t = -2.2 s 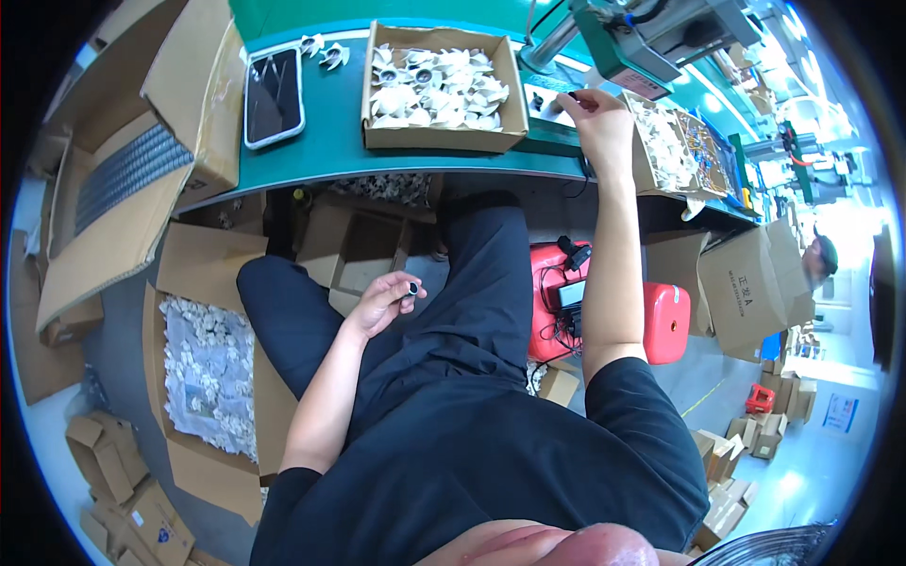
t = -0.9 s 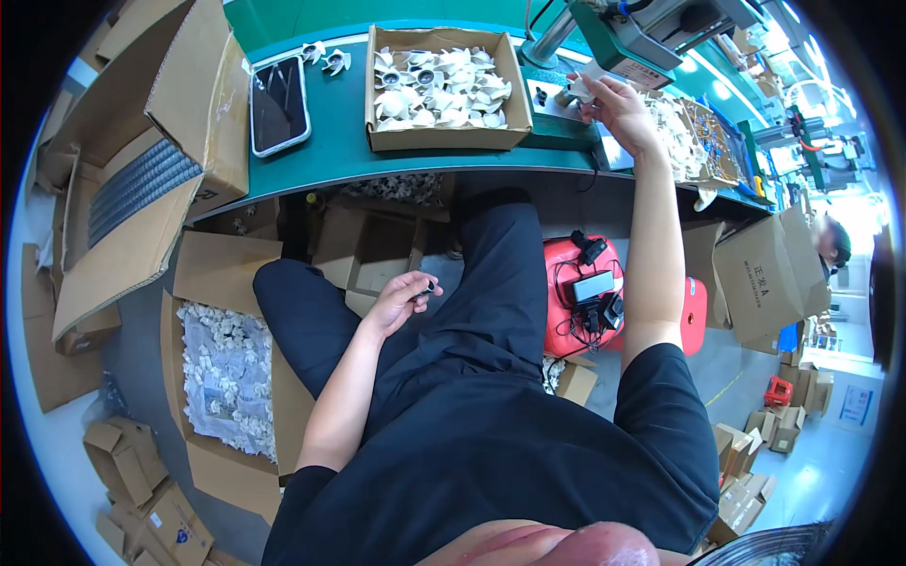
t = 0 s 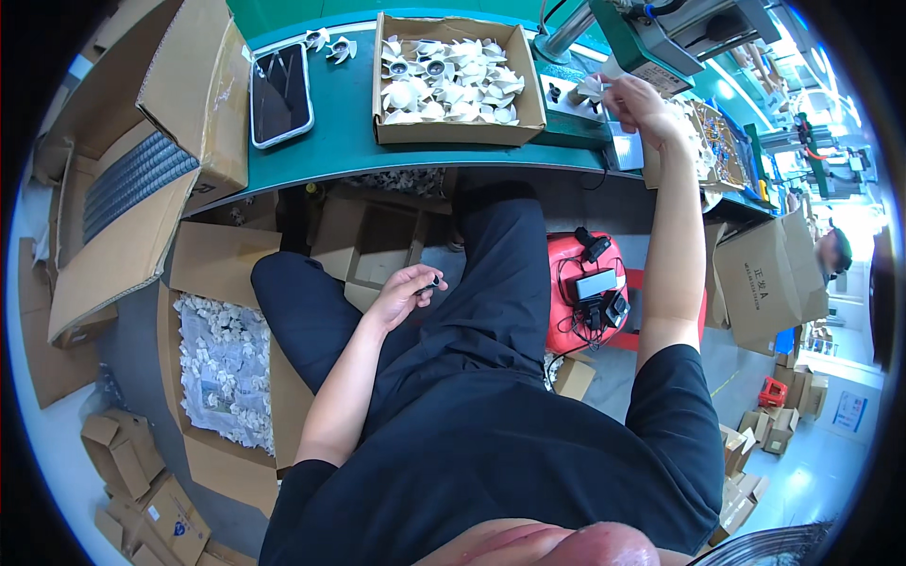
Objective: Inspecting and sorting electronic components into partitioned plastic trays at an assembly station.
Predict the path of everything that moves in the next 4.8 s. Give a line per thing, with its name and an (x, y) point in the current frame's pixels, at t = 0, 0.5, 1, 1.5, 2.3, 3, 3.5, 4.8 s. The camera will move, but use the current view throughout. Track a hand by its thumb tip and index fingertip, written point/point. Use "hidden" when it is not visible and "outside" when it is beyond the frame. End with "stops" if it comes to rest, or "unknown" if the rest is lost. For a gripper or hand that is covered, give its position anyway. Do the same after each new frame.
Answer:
short stack of metal rings, used down to one: (435, 282) (426, 273) (413, 266) (426, 267) (429, 281) (428, 278) (430, 282) (439, 273)
white plastic fan impeller: hidden hidden hidden hidden hidden hidden (658, 111) (595, 87)
left hand: (431, 274)/(440, 275) (422, 263)/(433, 265) (408, 258)/(422, 257) (417, 265)/(441, 264) (423, 269)/(445, 272) (424, 264)/(442, 273) (428, 270)/(443, 276) (438, 263)/(453, 272)
right hand: (610, 71)/(617, 99) (611, 72)/(602, 78) (577, 98)/(592, 77) (455, 252)/(443, 214) (575, 89)/(579, 84) (662, 124)/(658, 113) (656, 124)/(656, 117) (597, 95)/(608, 83)

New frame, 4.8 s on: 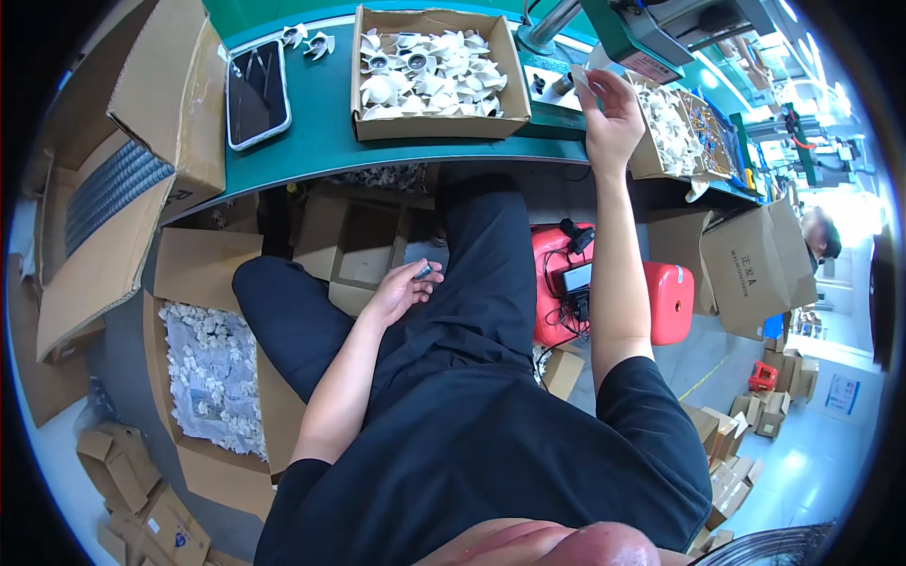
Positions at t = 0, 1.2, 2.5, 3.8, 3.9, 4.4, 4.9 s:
white plastic fan impeller: hidden hidden hidden hidden hidden (673, 110) (579, 77)
left hand: (422, 260)/(438, 268) (421, 257)/(435, 264) (422, 252)/(439, 253) (420, 277)/(432, 275) (419, 276)/(431, 274) (428, 274)/(438, 274) (430, 276)/(439, 277)
right hand: (583, 86)/(594, 73) (581, 89)/(578, 74) (516, 96)/(548, 61) (577, 82)/(584, 79) (618, 82)/(622, 78) (670, 107)/(682, 101) (588, 72)/(577, 66)

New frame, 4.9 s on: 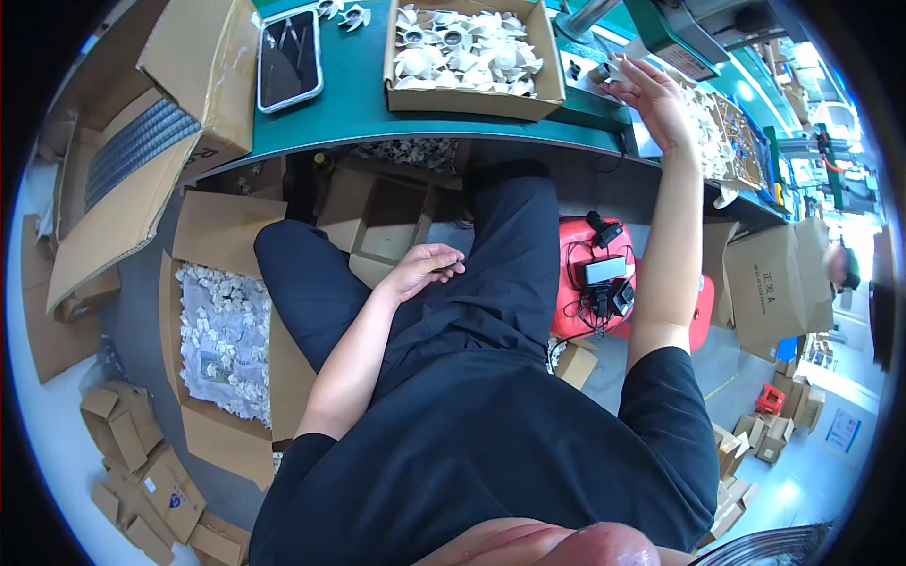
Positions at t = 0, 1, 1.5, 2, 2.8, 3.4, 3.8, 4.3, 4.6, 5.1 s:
short stack of metal rings, used down to one: hidden hidden hidden (461, 248) (447, 254) (435, 252) (433, 253) (442, 252) (443, 252) (454, 255)
small metal ring: hidden hidden hidden hidden (507, 178) (601, 69) stops
white plastic fan impeller: hidden hidden hidden hidden hidden hidden hidden (709, 122) (615, 72) (613, 69)
left hand: (452, 255)/(461, 257) (461, 259)/(468, 261) (463, 258)/(470, 260) (457, 244)/(467, 250) (441, 252)/(449, 249) (433, 245)/(440, 248) (432, 245)/(439, 250) (440, 243)/(446, 249) (440, 244)/(444, 250) (449, 246)/(454, 251)
right hand: (625, 65)/(614, 58) (652, 59)/(641, 61) (624, 71)/(627, 56) (549, 73)/(580, 37) (507, 188)/(512, 170) (590, 65)/(598, 60) (701, 114)/(714, 112) (701, 115)/(714, 114) (632, 68)/(621, 63) (618, 58)/(609, 65)

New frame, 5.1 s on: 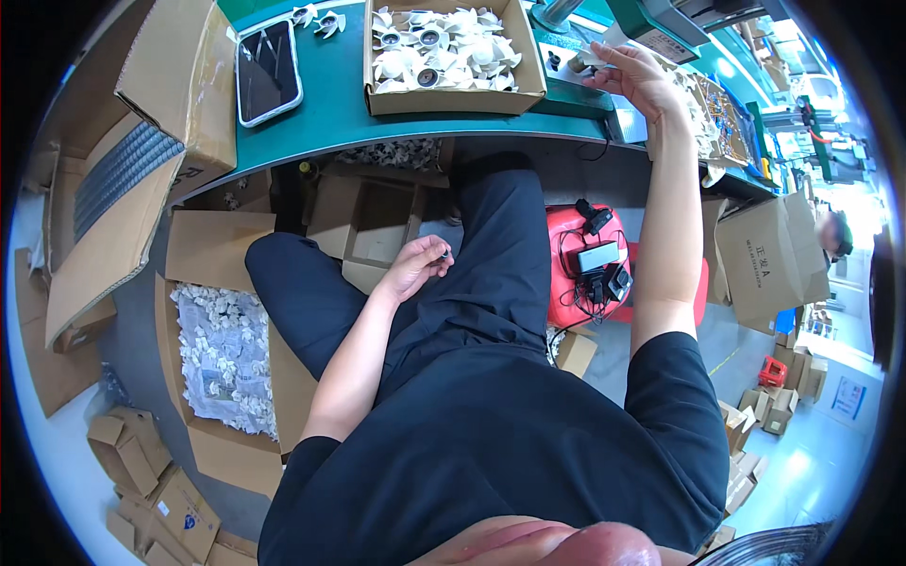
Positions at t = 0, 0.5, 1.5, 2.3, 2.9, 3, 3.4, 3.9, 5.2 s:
short stack of metal rings, used down to one: (446, 253) (450, 255) hidden (440, 253) (452, 241) (497, 164) (580, 60) stops
left hand: (441, 245)/(446, 250) (446, 247)/(450, 251) (447, 247)/(448, 248) (436, 246)/(443, 251) (413, 238)/(451, 254) (415, 231)/(457, 254) (424, 232)/(457, 250) (429, 236)/(458, 249) (436, 236)/(459, 245)
right hand: (596, 45)/(588, 53) (599, 47)/(591, 58) (612, 54)/(606, 47) (519, 85)/(530, 70) (458, 244)/(455, 229) (506, 176)/(508, 162) (579, 55)/(586, 47) (668, 125)/(679, 111) (618, 59)/(602, 51)

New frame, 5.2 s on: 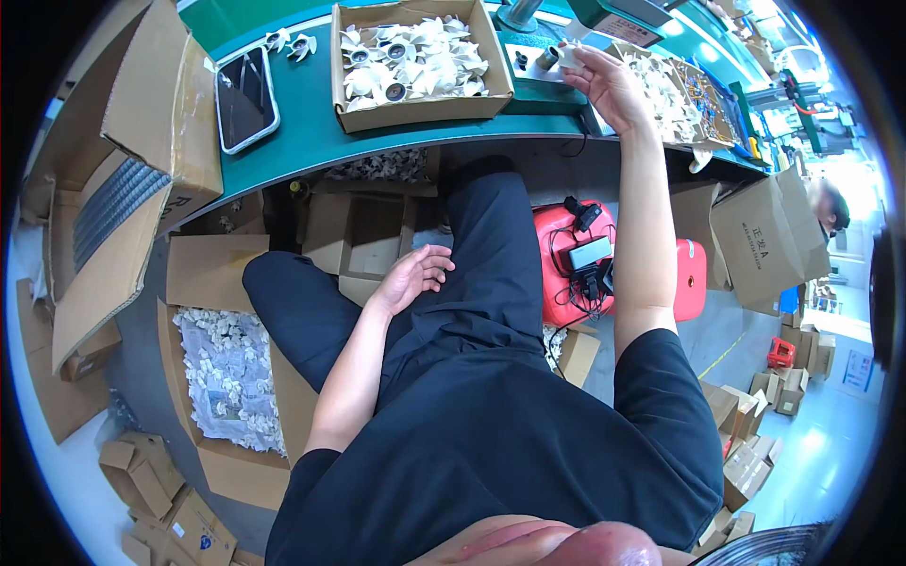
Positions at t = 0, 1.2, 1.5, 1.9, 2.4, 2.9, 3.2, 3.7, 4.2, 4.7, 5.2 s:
left hand: (424, 245)/(448, 253) (420, 248)/(441, 254) (429, 245)/(448, 251) (427, 250)/(445, 255) (274, 361)/(311, 315) (143, 108)/(138, 113) (202, 95)/(201, 97) (217, 94)/(221, 94) (217, 91)/(224, 86) stops
right hand: (588, 52)/(571, 45) (615, 34)/(605, 39) (576, 43)/(569, 48) (560, 62)/(567, 41) (588, 71)/(593, 64) (507, 97)/(512, 81) (499, 239)/(499, 236) (482, 205)/(491, 211) (462, 196)/(474, 204) stops

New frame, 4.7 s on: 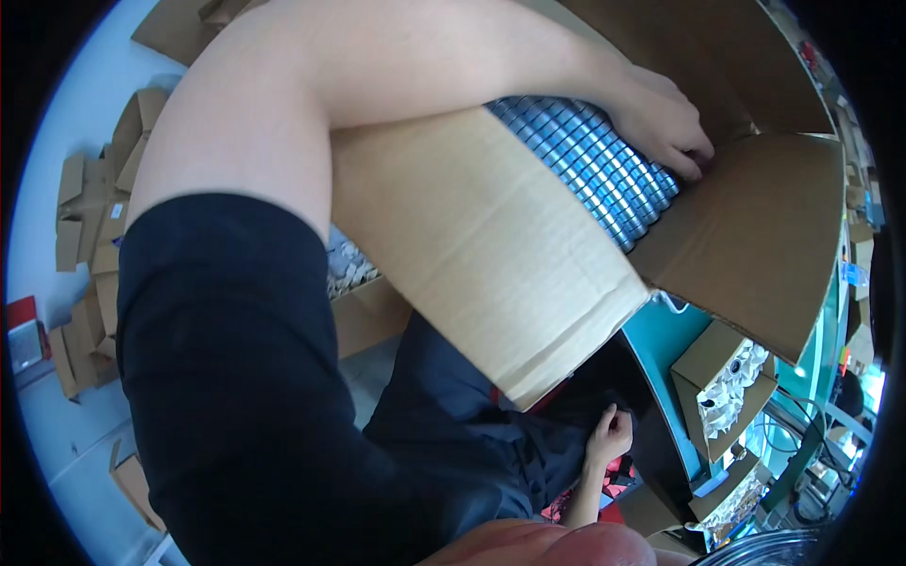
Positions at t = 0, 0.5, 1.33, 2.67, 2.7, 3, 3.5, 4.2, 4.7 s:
long stack of metal rings: hidden hidden (688, 60) (681, 77) (683, 85) (668, 118) outside (663, 372) (616, 428)
right hand: (614, 404)/(609, 418) (613, 409)/(608, 421) (617, 406)/(611, 416) (606, 459)/(603, 453) (604, 457)/(600, 451) (593, 443)/(593, 437) (564, 435)/(565, 427) (570, 458)/(590, 446) (590, 451)/(618, 437)

